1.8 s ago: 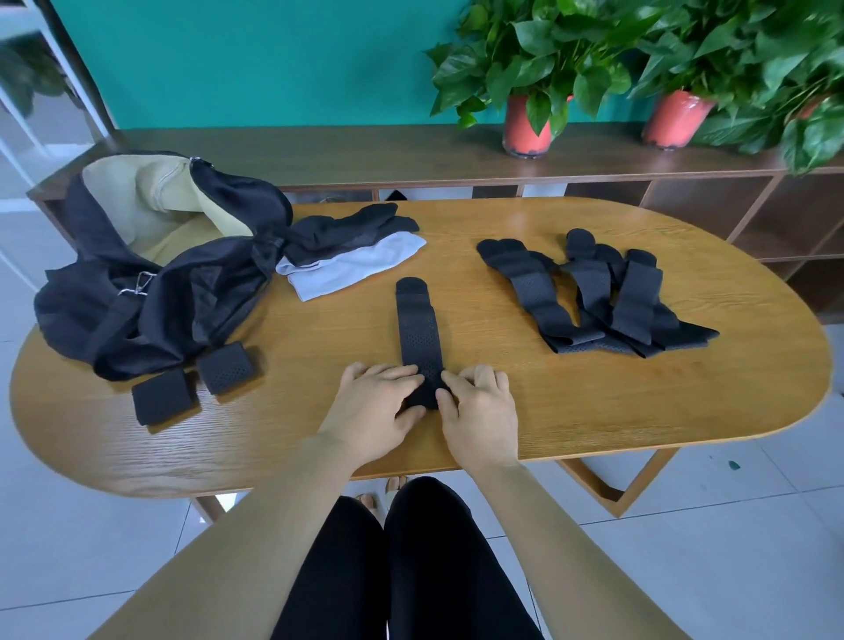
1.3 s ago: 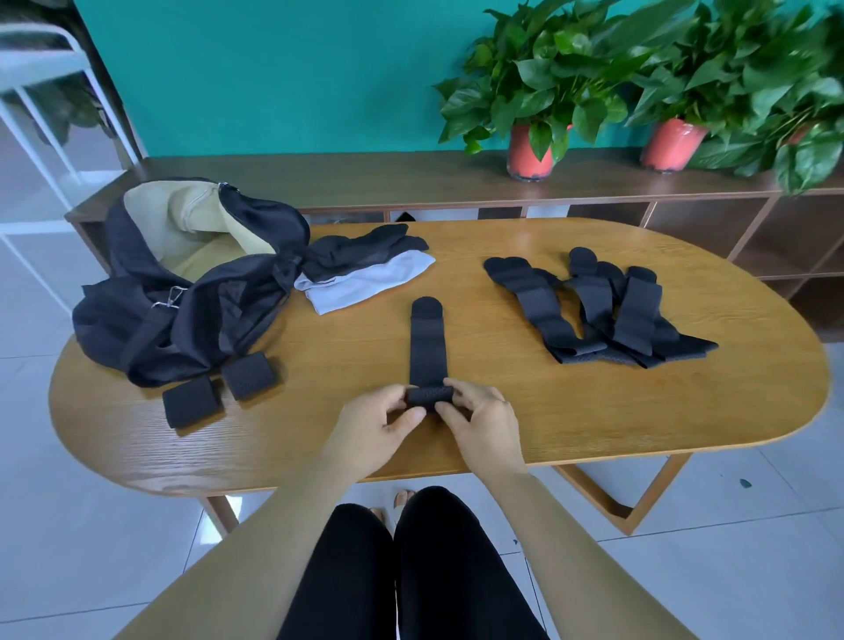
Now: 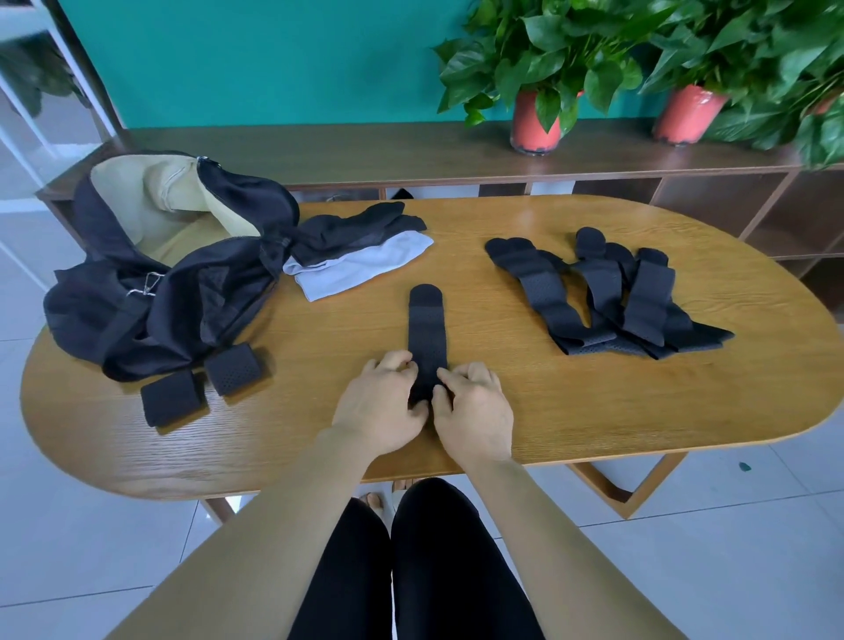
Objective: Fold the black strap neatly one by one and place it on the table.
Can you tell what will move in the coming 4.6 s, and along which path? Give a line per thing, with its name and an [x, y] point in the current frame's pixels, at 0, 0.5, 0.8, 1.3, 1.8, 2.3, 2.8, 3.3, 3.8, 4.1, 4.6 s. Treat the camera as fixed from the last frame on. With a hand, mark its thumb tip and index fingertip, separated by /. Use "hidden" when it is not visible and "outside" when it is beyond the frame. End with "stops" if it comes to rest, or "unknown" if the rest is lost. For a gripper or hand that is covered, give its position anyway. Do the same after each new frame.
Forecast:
black strap: [427, 346] [421, 368] [418, 363] [418, 358] [415, 358] [407, 377] [402, 374] [403, 374] [357, 358] [294, 343] [263, 341]
folded black strap: [233, 368] [233, 368] [233, 368] [233, 368] [233, 368] [233, 368] [233, 368] [233, 368] [233, 368] [226, 356] [198, 374]
left hand: [425, 391]/[416, 358] [415, 406]/[416, 386] [410, 386]/[402, 408] [412, 378]/[403, 391] [414, 395]/[413, 357] [392, 385]/[391, 366] [379, 373]/[375, 392] [378, 370]/[371, 360] [311, 396]/[346, 350] [248, 395]/[283, 338] [256, 389]/[287, 333]
right hand: [440, 385]/[441, 368] [449, 402]/[447, 379] [444, 383]/[444, 382] [439, 377]/[447, 361] [435, 386]/[435, 369] [425, 385]/[424, 393] [420, 365]/[422, 370] [426, 359]/[430, 350] [380, 381]/[362, 354] [325, 365]/[300, 333] [338, 363]/[302, 325]

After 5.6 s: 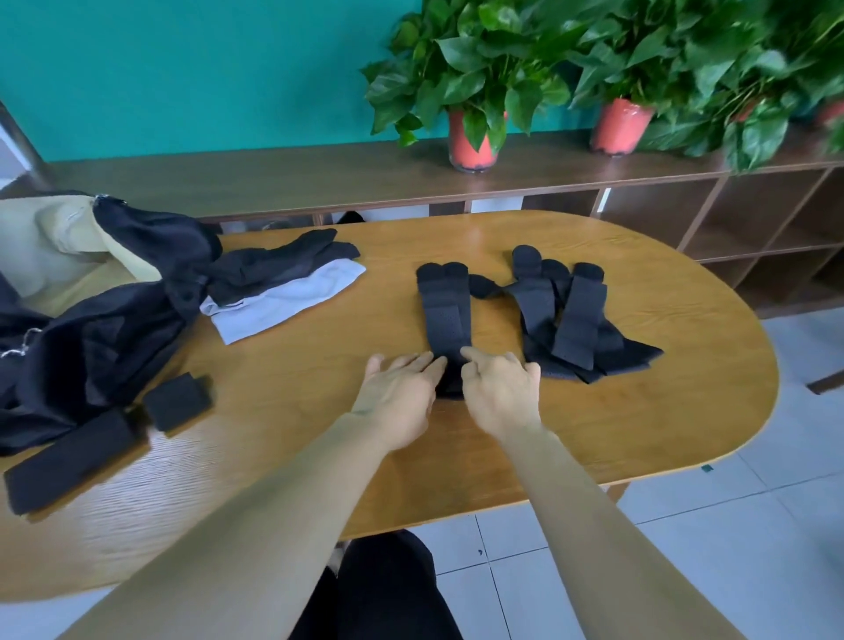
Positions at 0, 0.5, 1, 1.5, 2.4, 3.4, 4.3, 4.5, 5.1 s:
black strap: [444, 327] [443, 330] [425, 331] [370, 367] [353, 403] [353, 398] [345, 400] [343, 398] [343, 387]
black strap: [463, 321] [465, 324] [453, 339] [447, 338] stops
left hand: [425, 385]/[444, 345] [446, 371]/[457, 363] [396, 366]/[409, 358] [349, 427]/[366, 412] [342, 466]/[361, 446] [326, 480]/[344, 457] [282, 490]/[324, 448] [309, 499]/[332, 443] [320, 434]/[307, 389]
right hand: [477, 357]/[465, 348] [474, 377]/[477, 330] [455, 373]/[454, 365] [457, 373]/[456, 358] [362, 444]/[346, 425] [341, 384]/[336, 355] [361, 394]/[332, 361] [384, 474]/[346, 415] [365, 431]/[368, 418]

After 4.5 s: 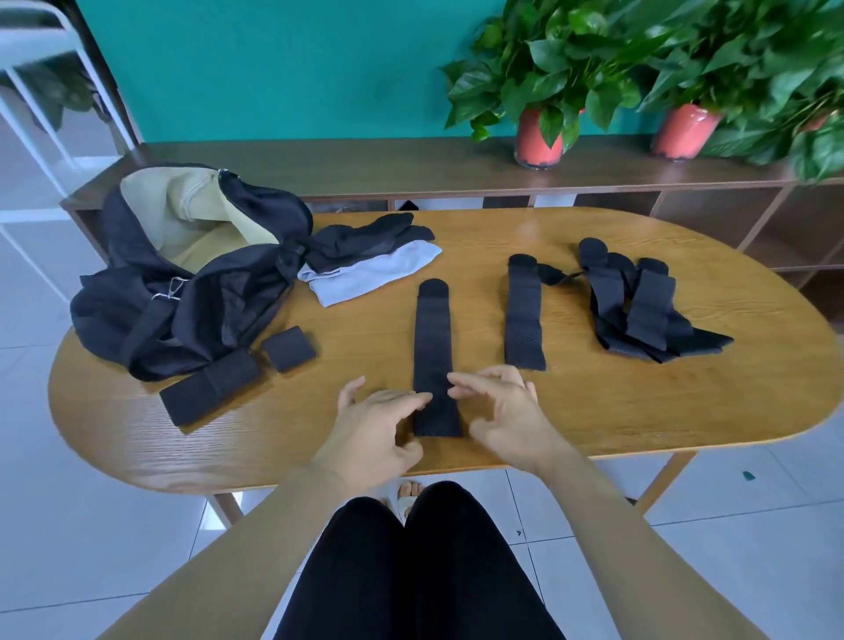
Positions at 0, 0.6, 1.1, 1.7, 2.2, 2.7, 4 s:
black strap: [434, 358] [431, 351] [427, 351] [434, 364] [433, 365] [431, 356] [425, 378]
left hand: [416, 435]/[434, 391] [423, 382]/[412, 343] [419, 397]/[422, 371] [429, 419]/[436, 384] [415, 413]/[429, 386] [419, 386]/[406, 403] [408, 410]/[419, 389]
right hand: [481, 420]/[448, 367] [460, 385]/[461, 375] [456, 383]/[456, 376] [459, 423]/[441, 384] [456, 432]/[445, 396] [461, 384]/[458, 378] [446, 423]/[437, 401]

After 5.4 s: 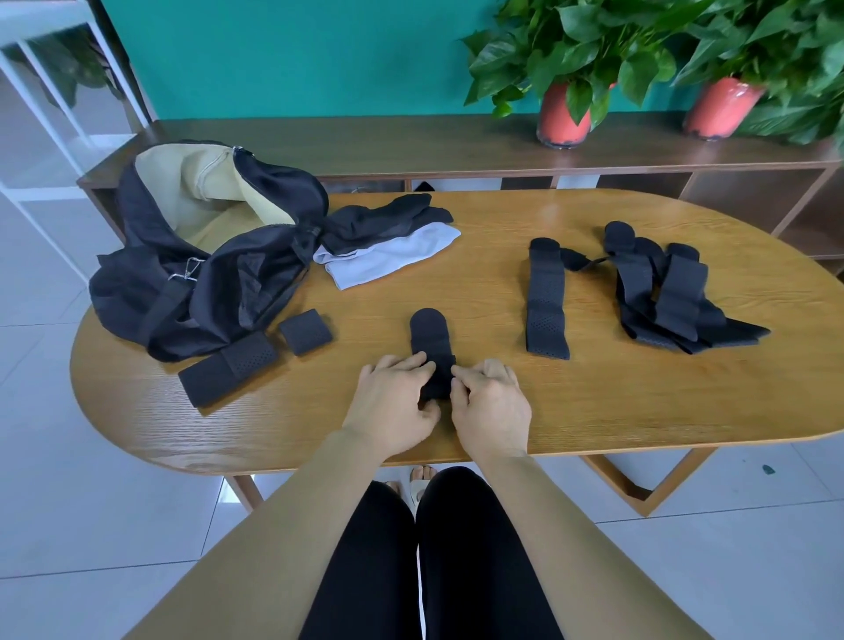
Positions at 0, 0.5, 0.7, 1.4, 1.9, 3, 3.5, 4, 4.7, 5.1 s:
black strap: [433, 355] [434, 364] [432, 362] [431, 356] [435, 355] [268, 400] [263, 396] [252, 406] stops
black strap: [546, 298] [546, 298] [546, 298] [546, 298] [546, 298] [546, 298] [546, 298] [546, 298] [541, 301] [513, 330]
left hand: [433, 389]/[435, 351] [430, 386]/[431, 360] [423, 388]/[423, 353] [416, 363]/[404, 333] [421, 357]/[422, 337] [255, 428]/[253, 425] [252, 423]/[262, 408] [407, 367]/[418, 359] [524, 333]/[553, 325] [490, 366]/[523, 359]
right hand: [457, 383]/[454, 369] [459, 390]/[451, 372] [456, 380]/[449, 366] [451, 355]/[458, 336] [446, 361]/[445, 354] [282, 400]/[275, 385] [295, 398]/[264, 378] [490, 335]/[474, 312] [590, 324]/[567, 301] [559, 336]/[539, 317]

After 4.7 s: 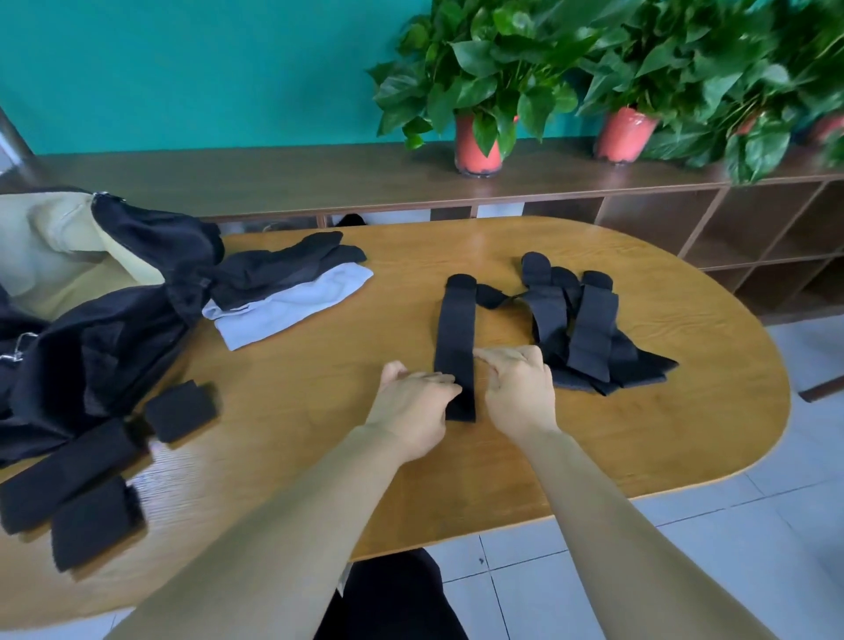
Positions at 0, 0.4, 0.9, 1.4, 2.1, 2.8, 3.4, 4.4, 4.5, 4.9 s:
black strap: [455, 347] [423, 385] [422, 401] [420, 401] [398, 419] [397, 415] [363, 422] [356, 411] stops
black strap: [545, 305] [536, 320] [533, 319] [534, 313] [541, 315] stops
left hand: [433, 390]/[465, 376] [391, 436]/[430, 421] [411, 375]/[436, 342] [408, 381]/[424, 348] [371, 429]/[393, 404] [389, 485]/[396, 459] [352, 500]/[359, 474] [328, 465]/[328, 420] [330, 459]/[328, 414] [339, 459]/[336, 415]
right hand: [503, 372]/[480, 347] [470, 390]/[449, 369] [480, 362]/[467, 330] [476, 348]/[484, 320] [444, 379]/[442, 347] [404, 428]/[385, 399] [367, 408]/[352, 389] [376, 454]/[382, 423] [377, 451]/[385, 420] [377, 451]/[382, 428]

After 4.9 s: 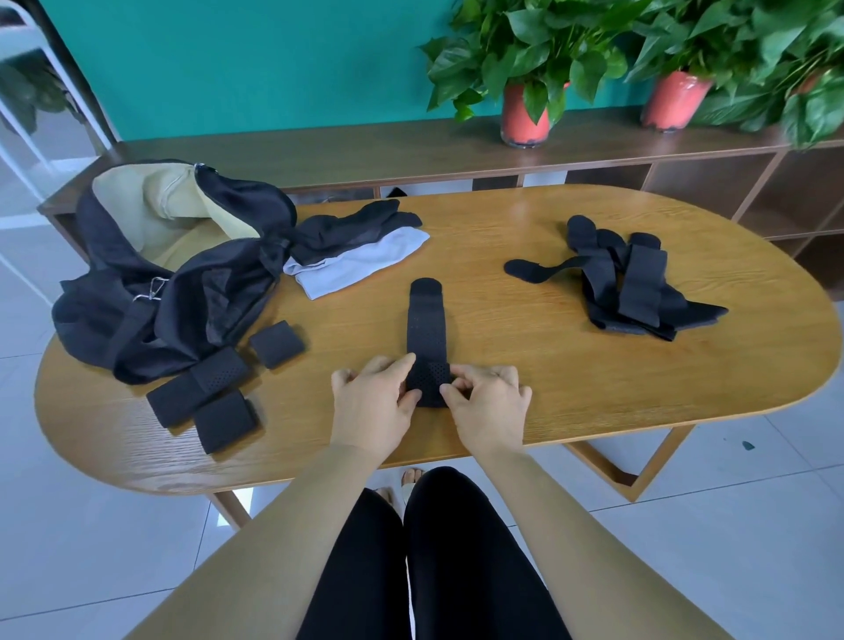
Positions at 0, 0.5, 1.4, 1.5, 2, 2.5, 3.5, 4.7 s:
black strap: [427, 346] [425, 347] [422, 344] [422, 344] [420, 343] [413, 358] [403, 352] [405, 366]
left hand: [415, 381]/[411, 346] [422, 401]/[421, 362] [411, 371]/[403, 394] [412, 370]/[404, 389] [415, 391]/[421, 355] [401, 395]/[408, 372] [407, 383]/[403, 352] [391, 367]/[386, 383]
right hand: [447, 376]/[450, 360] [449, 384]/[443, 364] [449, 366]/[449, 359] [449, 367]/[450, 357] [442, 375]/[442, 366] [437, 392]/[436, 365] [430, 367]/[428, 364] [424, 361]/[430, 353]

